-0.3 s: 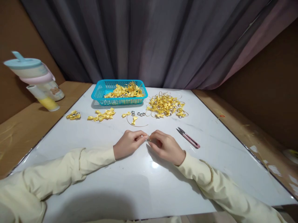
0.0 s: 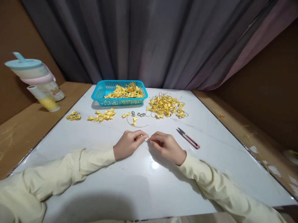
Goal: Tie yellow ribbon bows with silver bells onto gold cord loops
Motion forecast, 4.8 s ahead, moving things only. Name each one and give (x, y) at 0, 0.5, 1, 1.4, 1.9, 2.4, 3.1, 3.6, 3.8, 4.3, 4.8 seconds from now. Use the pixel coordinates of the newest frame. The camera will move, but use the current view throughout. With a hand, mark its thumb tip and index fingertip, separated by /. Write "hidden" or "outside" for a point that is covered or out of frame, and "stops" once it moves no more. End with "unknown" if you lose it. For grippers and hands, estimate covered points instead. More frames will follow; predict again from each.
short gold cord piece: (148, 138) (148, 138) (148, 138) (148, 137) (148, 138) (148, 139) (145, 136) (144, 141) (143, 142) stops
right hand: (152, 141)/(148, 143) (152, 142)/(148, 143) (151, 141)/(150, 144) (152, 142)/(149, 141) (154, 141)/(151, 144) (155, 142)/(151, 145) (151, 143)/(149, 138) (149, 144)/(145, 150) (150, 146)/(146, 151) (151, 148)/(147, 152) (153, 149)/(147, 149)

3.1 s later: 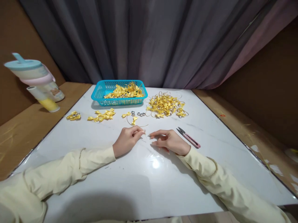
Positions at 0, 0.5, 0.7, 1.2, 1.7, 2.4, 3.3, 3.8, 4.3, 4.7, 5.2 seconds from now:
yellow ribbon bow: (126, 115) (126, 115) (126, 115) (126, 115) (126, 115) (126, 115) (126, 115) (126, 115) (126, 115) (127, 114) (140, 125)
short gold cord piece: (145, 136) (144, 140) (143, 142) (144, 143) (143, 143) (148, 143) (151, 144) (152, 144) hidden hidden hidden
left hand: (144, 131)/(144, 135) (145, 132)/(145, 136) (144, 132)/(144, 136) (144, 133)/(143, 137) (145, 132)/(144, 137) (148, 155)/(152, 154) (154, 162)/(151, 158) (153, 157)/(148, 151) unknown
right hand: (151, 143)/(149, 138) (149, 144)/(145, 149) (150, 146)/(146, 150) (151, 148)/(147, 151) (153, 148)/(148, 149) (155, 136)/(152, 144) (147, 146)/(138, 139) (148, 134)/(144, 135) (156, 132)/(152, 130) (156, 131)/(155, 134) (160, 134)/(157, 136)

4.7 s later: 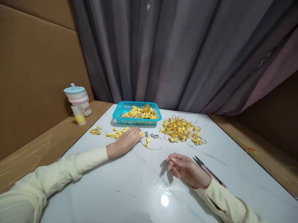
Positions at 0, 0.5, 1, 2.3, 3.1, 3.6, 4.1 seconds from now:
yellow ribbon bow: (141, 134) (154, 148) (159, 166) (156, 174) (158, 166) (159, 162) (160, 159)
long gold cord: (148, 148) (148, 149) (154, 163) (153, 171) (155, 166) (156, 163) (158, 161)
left hand: (143, 138)/(141, 136) (152, 150)/(155, 148) (157, 174)/(156, 163) (162, 169)/(159, 176) (158, 164)/(158, 163) (159, 163)/(157, 172) (159, 159)/(155, 168)
right hand: (170, 157)/(169, 160) (175, 162)/(171, 164) (171, 166)/(167, 169) (160, 181)/(157, 183) (166, 165)/(163, 168) (167, 164)/(165, 168) (170, 166)/(166, 169)

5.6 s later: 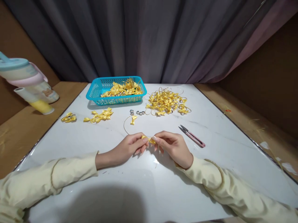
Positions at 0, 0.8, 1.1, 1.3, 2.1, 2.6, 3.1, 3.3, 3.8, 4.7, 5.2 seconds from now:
yellow ribbon bow: (149, 139) (147, 133) (147, 133) (147, 134) (147, 134) (148, 135) (148, 134) (148, 133) (148, 133) (147, 136) (147, 138)
left hand: (149, 138)/(146, 148) (146, 134)/(142, 144) (147, 135)/(146, 142) (147, 134)/(147, 141) (146, 135)/(145, 143) (147, 135)/(144, 144) (147, 135)/(144, 143) (147, 136)/(144, 143) (147, 136)/(142, 143) (145, 138)/(142, 147) (146, 140)/(142, 150)
right hand: (153, 137)/(152, 142) (157, 143)/(155, 148) (156, 142)/(154, 146) (156, 143)/(154, 147) (156, 143)/(153, 148) (155, 146)/(152, 150) (152, 147)/(149, 152) (151, 146)/(149, 153) (151, 146)/(148, 152) (155, 145)/(150, 146) (156, 149)/(148, 148)

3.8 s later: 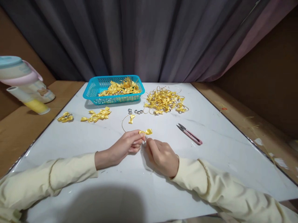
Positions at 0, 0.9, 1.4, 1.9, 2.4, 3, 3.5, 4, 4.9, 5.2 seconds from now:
yellow ribbon bow: (146, 132) (145, 134) (145, 136) (145, 138) (145, 138) (147, 138) (145, 138) (147, 146) (149, 144) (149, 139)
long gold cord: (145, 136) (144, 137) (144, 139) (144, 141) (144, 140) (145, 142) (144, 141) (143, 145) (144, 147) (142, 148)
left hand: (145, 134)/(140, 141) (143, 137)/(140, 145) (144, 138)/(140, 148) (146, 140)/(141, 148) (144, 139)/(141, 148) (147, 144)/(153, 137) (147, 142)/(151, 138) (144, 135)/(146, 138) (147, 143)/(146, 146) (147, 138)/(146, 143)
right hand: (149, 144)/(146, 150) (152, 143)/(148, 145) (154, 147)/(146, 147) (153, 147)/(146, 149) (150, 139)/(152, 138) (147, 143)/(144, 139) (150, 148)/(146, 138) (151, 141)/(151, 133) (151, 149)/(149, 143) (151, 140)/(150, 143)

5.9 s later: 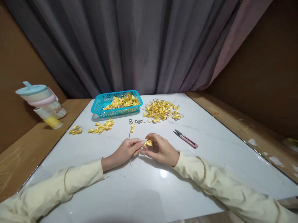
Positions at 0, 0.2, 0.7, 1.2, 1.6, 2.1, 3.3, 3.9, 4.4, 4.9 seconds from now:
yellow ribbon bow: (148, 143) (148, 143) (148, 148) (150, 155) (148, 150) (149, 152) (149, 149) (148, 144) (161, 157) (141, 156)
long gold cord: (141, 148) (141, 149) (143, 149) (145, 152) (146, 147) (146, 148) (150, 142) (150, 142) (151, 140) (143, 138)
left hand: (145, 142)/(145, 151) (144, 142)/(141, 151) (146, 146)/(141, 155) (148, 152)/(146, 161) (146, 148)/(145, 156) (148, 150)/(145, 161) (148, 150)/(146, 156) (148, 151)/(149, 142) (149, 152)/(153, 149) (152, 157)/(155, 157)
right hand: (143, 153)/(146, 141) (144, 150)/(147, 137) (147, 143)/(150, 145) (143, 147)/(149, 157) (145, 138)/(151, 151) (143, 140)/(150, 153) (153, 137)/(154, 146) (148, 143)/(152, 149) (156, 127)/(153, 135) (147, 121)/(145, 132)

